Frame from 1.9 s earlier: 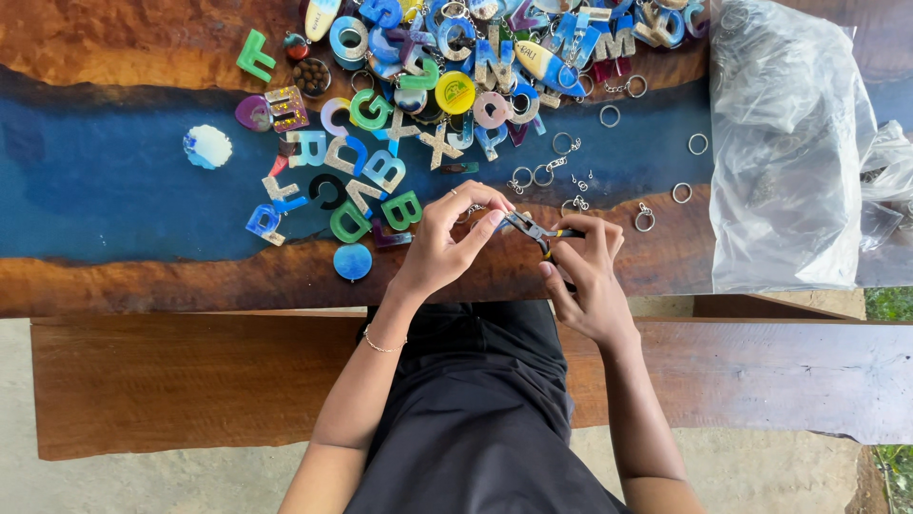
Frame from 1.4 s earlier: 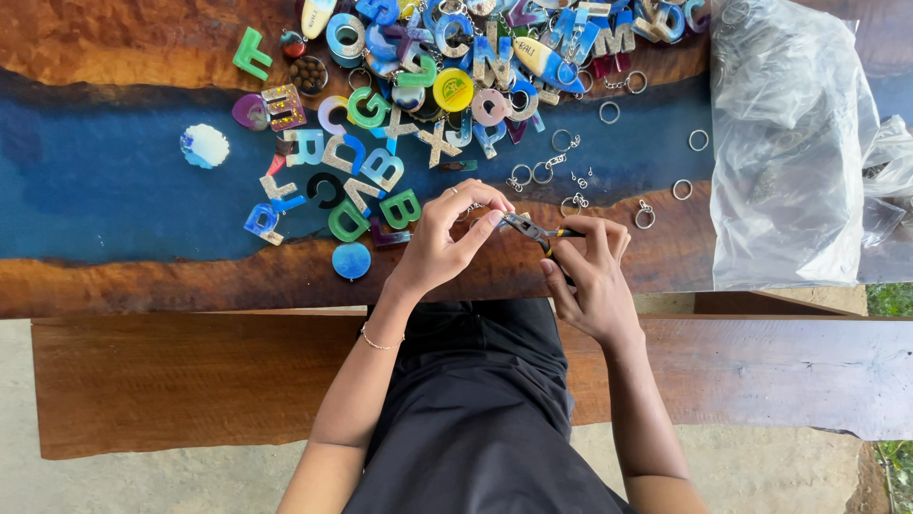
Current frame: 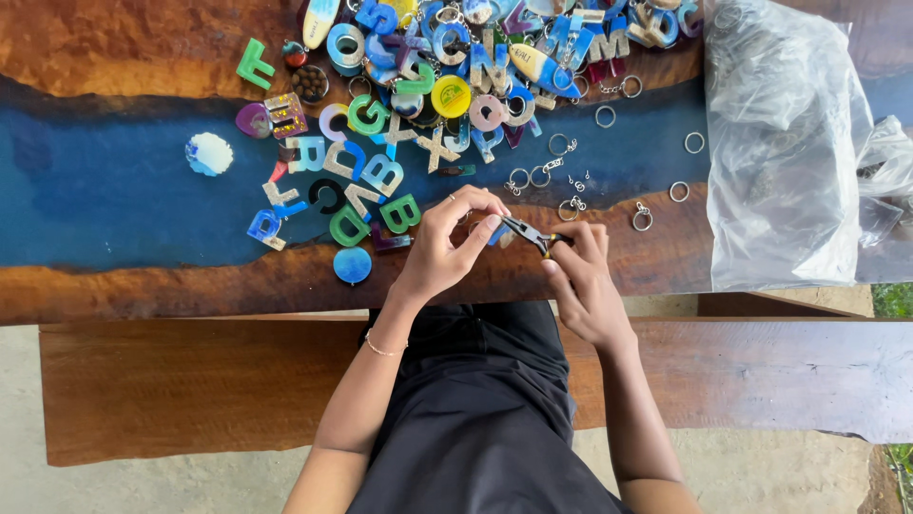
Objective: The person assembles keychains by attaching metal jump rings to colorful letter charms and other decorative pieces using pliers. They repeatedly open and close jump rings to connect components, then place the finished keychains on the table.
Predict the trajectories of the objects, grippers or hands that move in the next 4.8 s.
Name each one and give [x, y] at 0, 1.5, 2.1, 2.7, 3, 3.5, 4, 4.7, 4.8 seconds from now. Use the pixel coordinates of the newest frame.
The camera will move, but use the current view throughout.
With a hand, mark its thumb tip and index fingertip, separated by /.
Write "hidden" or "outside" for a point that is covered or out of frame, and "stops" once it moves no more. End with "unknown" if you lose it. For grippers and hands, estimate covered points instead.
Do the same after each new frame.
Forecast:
black-handled needle-nose pliers: [539, 238] [631, 231] [616, 224] [606, 218] [626, 222] [732, 258] [691, 227] [634, 207] [646, 207]
small blue letter charm: [499, 234] outside hidden hidden hidden hidden hidden hidden hidden
white and blue scalloped round charm: [208, 153] [208, 153] [208, 153] [237, 153] [495, 234] [525, 232] stops
left hand: [500, 217]/[502, 221] outside [337, 108]/[361, 109] [260, 172]/[205, 143] [499, 254]/[479, 220] [537, 253]/[516, 241] [553, 258]/[517, 255] [524, 248]/[519, 257] [518, 246]/[516, 254]
right hand: [549, 259]/[562, 278] [591, 229]/[609, 268] [580, 227]/[591, 271] [574, 224]/[587, 270] [592, 227]/[598, 265] [693, 247]/[681, 264] [637, 224]/[661, 268] [600, 216]/[611, 243] [610, 215]/[626, 251]

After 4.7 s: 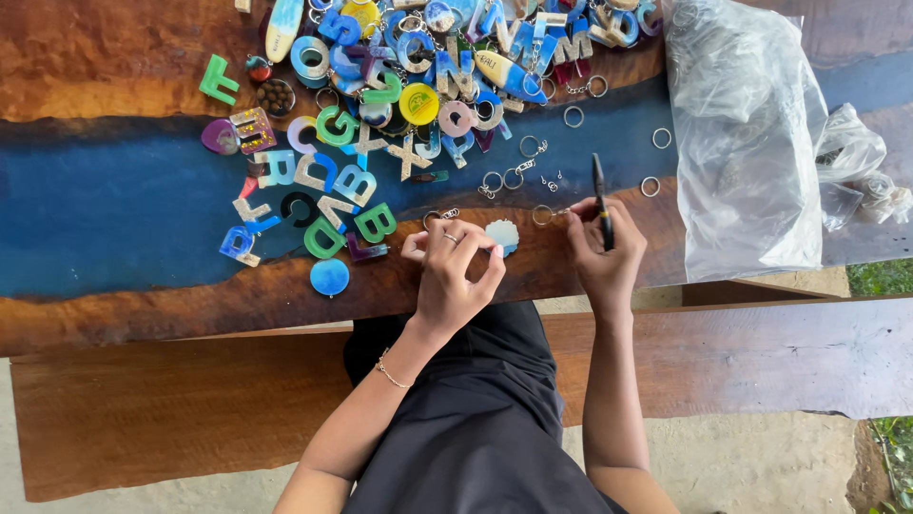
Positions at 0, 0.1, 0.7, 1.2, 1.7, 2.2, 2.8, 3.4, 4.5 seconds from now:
black-handled needle-nose pliers: [602, 204] [613, 204] [580, 180] [567, 176] [582, 174] [563, 195] [622, 189] stops
small clear plastic bag of key rings: [850, 147] [850, 147] [850, 147] [850, 147] [850, 147] [850, 147] [850, 147] [834, 141] [865, 127]
left hand: [497, 251]/[492, 259] [491, 249]/[489, 257] [426, 225]/[450, 248] [413, 222]/[439, 242] [401, 216]/[425, 235] [426, 215]/[450, 241] [432, 217]/[454, 243] [428, 227]/[453, 244] [419, 233]/[444, 252]
right hand: [572, 214]/[584, 240] [581, 213]/[599, 247] [557, 192]/[574, 219] [549, 193]/[559, 206] [562, 196]/[567, 206] [553, 206]/[574, 226] [615, 205]/[628, 215] [853, 163]/[829, 153] [850, 131]/[858, 162]

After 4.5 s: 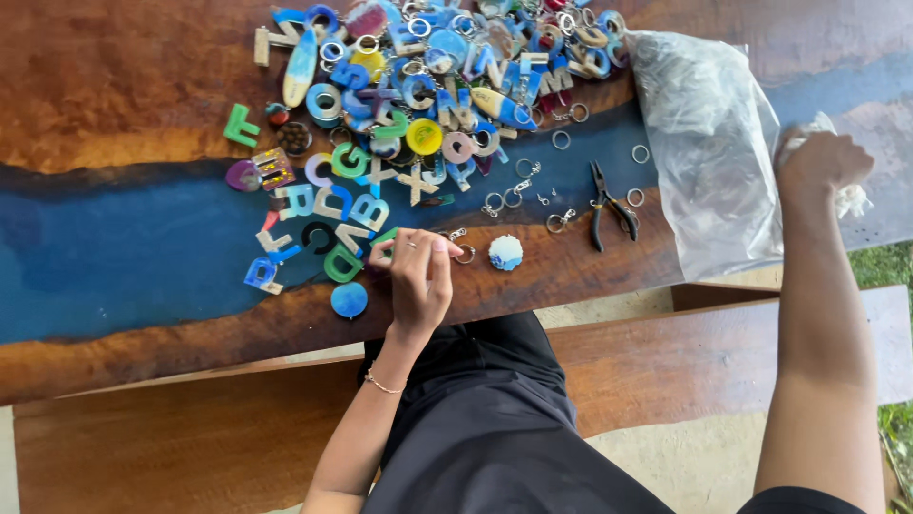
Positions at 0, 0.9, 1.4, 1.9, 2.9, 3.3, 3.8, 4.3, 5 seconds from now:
bunch of silver key rings with chains: hidden hidden hidden hidden hidden hidden [868, 133] [664, 127] [599, 139]
small clear plastic bag of key rings: [813, 131] [793, 116] [791, 116] [793, 118] [788, 127] [788, 135] [799, 134] stops
right hand: [801, 135]/[812, 162] [801, 146]/[792, 145] [798, 154]/[781, 158] [806, 160]/[787, 169] [791, 150]/[794, 149] [805, 142]/[810, 137] [861, 120]/[868, 111] [661, 127]/[668, 112] [610, 131]/[604, 120]

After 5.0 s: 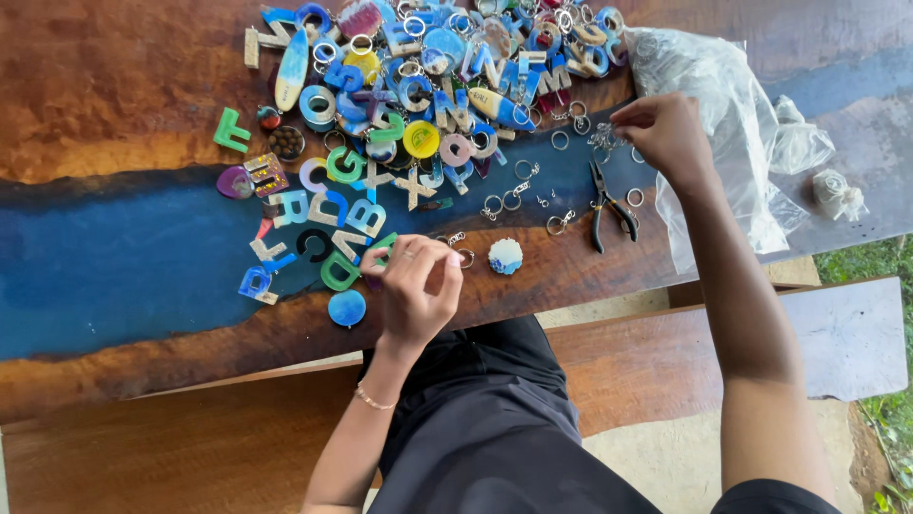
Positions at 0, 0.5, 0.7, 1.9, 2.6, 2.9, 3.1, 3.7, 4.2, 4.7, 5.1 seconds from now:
beige letter I charm: [251, 49] [248, 42] [249, 42] [325, 187] [327, 194] stops
silver key ring with chain: hidden hidden hidden hidden hidden hidden hidden [631, 131] [550, 203] [554, 200] [594, 194]
left hand: [444, 249]/[453, 264] [285, 72]/[245, 33] [282, 58]/[266, 67] [329, 198]/[322, 181] [478, 231]/[495, 225] [458, 230]/[478, 231] [463, 235]/[481, 236] [464, 236]/[482, 234] [522, 224]/[526, 204] [513, 220]/[500, 206] [464, 219]/[467, 210]
right hand: [616, 131]/[609, 120] [642, 112]/[625, 113] [648, 115]/[635, 118] [575, 182]/[579, 177] [574, 171]/[572, 171] [632, 145]/[628, 141] [607, 143]/[615, 135] [645, 128]/[642, 126] [568, 191]/[562, 188] [565, 202]/[561, 195] [588, 190]/[584, 186]

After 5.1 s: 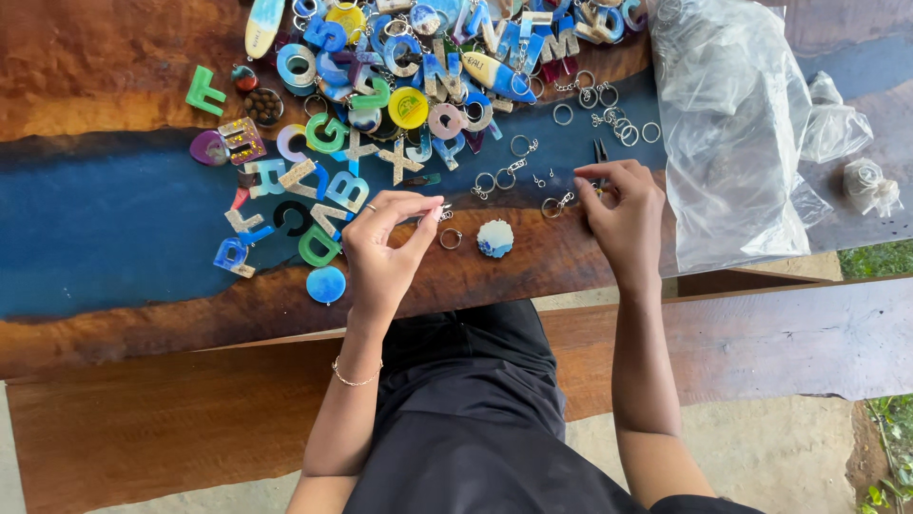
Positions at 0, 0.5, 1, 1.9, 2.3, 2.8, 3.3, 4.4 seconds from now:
silver key ring with chain: [588, 184] [541, 183] [483, 239] [477, 263] [480, 279] [496, 243] [556, 224] [521, 250]
left hand: [438, 209]/[440, 200] [438, 213]/[437, 195] [470, 242]/[466, 215] [479, 250]/[472, 220] [492, 261]/[489, 228] [489, 245]/[480, 219] [500, 249]/[483, 217] [485, 264]/[507, 236]
right hand: [581, 180]/[577, 175] [542, 184]/[539, 178] [486, 238]/[492, 236] [492, 243]/[490, 249] [510, 265]/[495, 276] [497, 246]/[501, 239] [560, 223]/[561, 223] [514, 246]/[508, 246]

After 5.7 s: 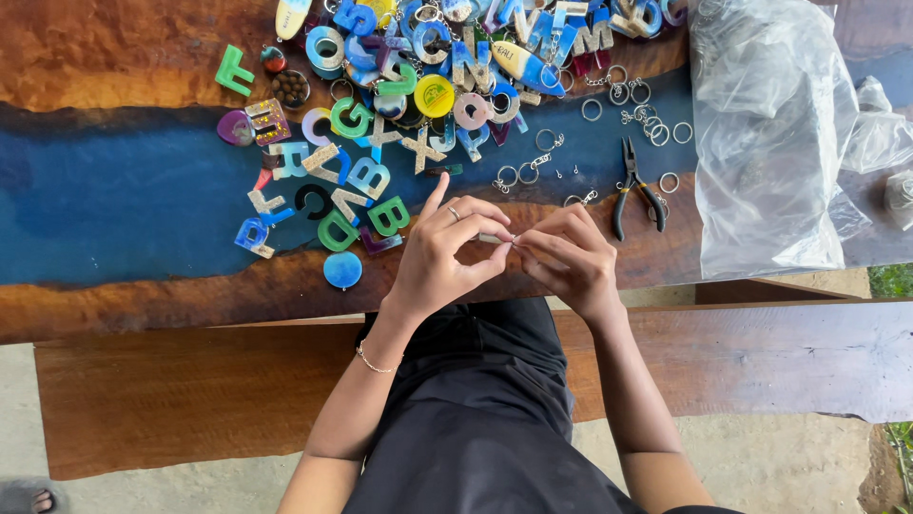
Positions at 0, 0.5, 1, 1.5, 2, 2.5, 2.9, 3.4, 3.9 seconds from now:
black-handled needle-nose pliers: [632, 183] [631, 182] [645, 203] [565, 224] [537, 234] [537, 236] [539, 237] [540, 238] [581, 212]
white and blue scalloped round charm: [494, 238] [509, 232] [500, 241] [493, 232] [502, 239] [503, 246] [502, 248] [503, 247] [445, 152]
left hand: [509, 244]/[507, 243] [497, 232]/[495, 227] [490, 225]/[492, 224] [485, 219]/[486, 216] [494, 227]/[493, 230] [497, 231]/[496, 234] [497, 231]/[495, 237] [498, 231]/[495, 236] [428, 124]/[437, 128]
right hand: [521, 240]/[518, 244] [604, 209]/[632, 211] [639, 222]/[633, 221] [572, 249]/[571, 257] [552, 247]/[564, 248] [553, 244]/[560, 246] [555, 242]/[560, 247] [553, 238]/[558, 249] [580, 229]/[565, 234]

